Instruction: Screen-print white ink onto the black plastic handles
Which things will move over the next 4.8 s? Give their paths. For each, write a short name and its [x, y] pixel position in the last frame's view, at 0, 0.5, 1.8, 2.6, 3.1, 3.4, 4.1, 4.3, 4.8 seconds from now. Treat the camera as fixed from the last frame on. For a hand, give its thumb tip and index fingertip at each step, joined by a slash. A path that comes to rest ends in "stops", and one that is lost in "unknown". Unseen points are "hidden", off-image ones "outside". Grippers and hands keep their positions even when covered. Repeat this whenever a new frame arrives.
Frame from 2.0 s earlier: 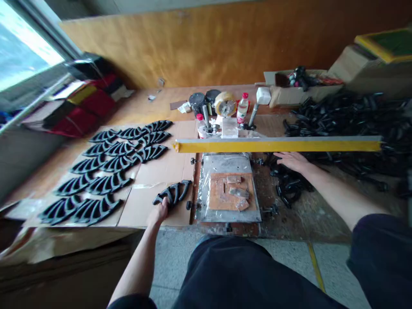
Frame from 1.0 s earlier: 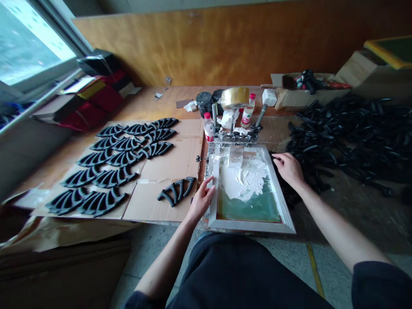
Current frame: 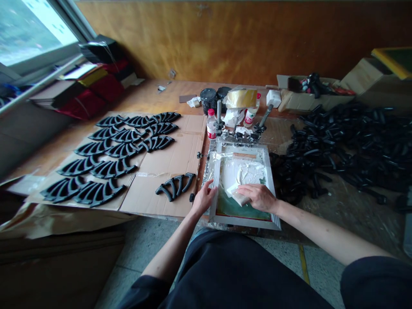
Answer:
aluminium screen-printing frame: [245, 183] [256, 175] [278, 140] [278, 140] [278, 140] [278, 140] [278, 140] [278, 140] [269, 159]
ink squeegee: [241, 196] [239, 127] stops
black plastic handle: [188, 183] [188, 183] [188, 183] [188, 183] [186, 176] [186, 175] [161, 158] stops
black plastic handle: [180, 185] [180, 185] [180, 185] [180, 185] [177, 177] [178, 176] [154, 158] stops
black plastic handle: [173, 187] [173, 187] [173, 187] [170, 184] [165, 178] [167, 173] [147, 156] [150, 159] [150, 159]
black plastic handle: [165, 191] [165, 191] [165, 191] [160, 187] [155, 180] [156, 174] [138, 157] [143, 160] [143, 160]
black plastic handle: hidden hidden [158, 194] [156, 194] [150, 186] [150, 178] [130, 159] [137, 162] [137, 162]
black plastic handle: hidden hidden hidden [239, 183] [239, 183] [239, 183] [239, 183] [231, 183] [240, 183]
left hand: [216, 187]/[214, 181] [203, 158]/[216, 161] [163, 193]/[161, 199] [180, 195]/[179, 187] [180, 187]/[175, 183] [179, 187]/[175, 182] [156, 167]/[150, 159] [163, 163]/[158, 156] [206, 141]/[221, 145]
right hand: [246, 194]/[236, 194] [279, 142]/[276, 141] unknown

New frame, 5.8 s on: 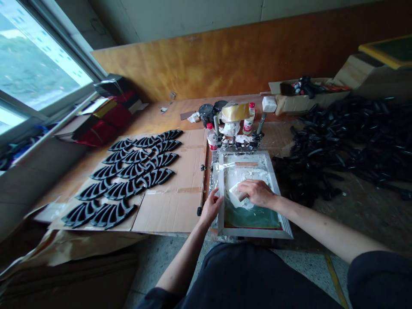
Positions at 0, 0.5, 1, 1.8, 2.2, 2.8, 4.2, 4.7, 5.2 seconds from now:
aluminium screen-printing frame: [250, 192] [253, 194] [274, 153] [261, 154] [273, 149] [251, 192] [281, 146] [279, 149] [279, 149]
ink squeegee: [240, 194] [240, 138] [240, 138] [240, 138] [240, 138] [240, 167] [240, 135] stops
black plastic handle: hidden hidden [242, 192] [190, 199] stops
black plastic handle: hidden hidden hidden [293, 171] [241, 193] hidden [245, 193] [211, 199] [183, 204]
left hand: [222, 197]/[219, 189] [218, 189]/[218, 183] [211, 165]/[221, 164] [195, 208]/[192, 210] [205, 157]/[212, 158] [224, 199]/[218, 188] [206, 155]/[215, 156] [214, 199]/[218, 205] [189, 195]/[185, 201]
right hand: [248, 194]/[240, 196] [245, 162]/[240, 147] [247, 193]/[250, 192] [289, 172]/[294, 169] [249, 196]/[237, 193] [244, 169]/[243, 157] [258, 179]/[261, 179] [253, 192]/[251, 192] [281, 183]/[279, 180]

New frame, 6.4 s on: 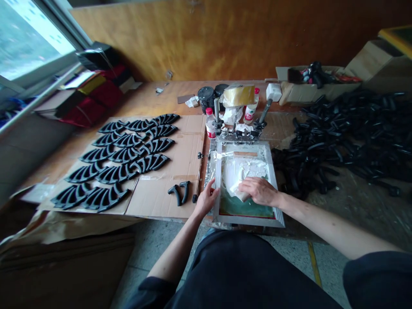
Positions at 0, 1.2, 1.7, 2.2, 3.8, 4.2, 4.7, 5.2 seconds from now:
aluminium screen-printing frame: [247, 182] [285, 144] [282, 137] [282, 137] [246, 181] [262, 169] [278, 138] [278, 138]
ink squeegee: [241, 191] [244, 123] [244, 123] [244, 123] [241, 181] [243, 123] stops
black plastic handle: hidden [240, 182] [173, 191] hidden [171, 199] stops
black plastic handle: hidden hidden hidden [265, 171] hidden hidden [226, 190] [162, 205]
left hand: [218, 189]/[215, 180] [208, 148]/[216, 148] [185, 191]/[187, 198] unknown
right hand: [248, 188]/[241, 192] [248, 179]/[252, 179] [272, 176]/[275, 177] [270, 175]/[265, 169] [243, 183]/[236, 180] [282, 134]/[278, 133] [232, 189]/[234, 190] [285, 170]/[289, 164]

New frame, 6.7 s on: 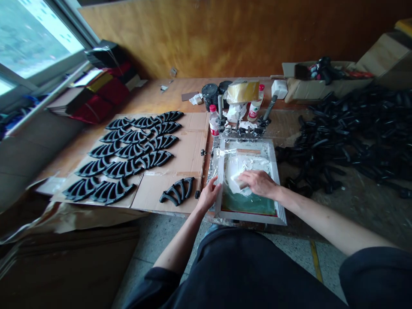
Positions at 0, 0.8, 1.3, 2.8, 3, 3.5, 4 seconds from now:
aluminium screen-printing frame: [248, 179] [252, 182] [291, 145] [263, 126] stops
ink squeegee: [240, 181] [244, 118] stops
black plastic handle: [189, 186] [189, 186] [189, 186] [189, 186] [189, 186] [189, 182] [165, 184]
black plastic handle: [182, 189] [182, 189] [182, 189] [182, 189] [182, 189] [180, 185] [157, 181]
black plastic handle: [176, 193] [176, 193] [176, 193] [176, 193] [176, 193] [171, 188] [149, 178]
black plastic handle: [169, 197] [169, 197] [169, 197] [169, 197] [169, 197] [163, 193] [142, 178]
black plastic handle: hidden hidden [241, 178] [160, 204] [157, 203] [151, 201] [130, 179]
left hand: [220, 185]/[218, 178] [216, 176]/[217, 171] [212, 150]/[220, 151] [169, 199]/[171, 208] [170, 202]/[169, 206] [188, 197]/[182, 192] [157, 195]/[155, 185]
right hand: [248, 182]/[241, 183] [248, 148]/[246, 133] [246, 179]/[250, 179] [240, 180]/[246, 181] [232, 181]/[233, 179] [184, 195]/[187, 189] [157, 201]/[158, 191]

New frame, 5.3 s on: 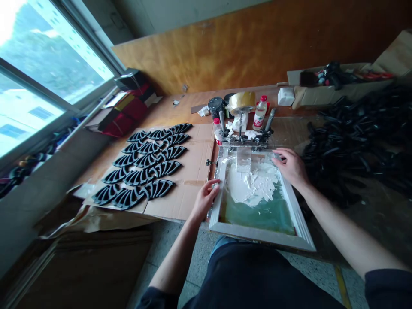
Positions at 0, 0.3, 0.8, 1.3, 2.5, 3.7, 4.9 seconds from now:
aluminium screen-printing frame: [256, 196] [254, 191] [257, 191] [259, 193] [272, 151] [252, 189] [285, 146]
ink squeegee: [243, 160] [244, 171] [243, 191] [246, 160] [246, 160] [244, 175] [248, 133]
black plastic handle: hidden hidden hidden hidden [291, 188] hidden [247, 190]
left hand: [219, 185]/[220, 182] [223, 192]/[221, 185] [223, 192]/[221, 186] [215, 182]/[220, 180] unknown
right hand: [274, 158]/[274, 151] [241, 176]/[240, 172] [248, 195]/[243, 197] [259, 150]/[260, 140] [289, 194]/[288, 192] [243, 182]/[242, 182] [269, 175]/[271, 178]

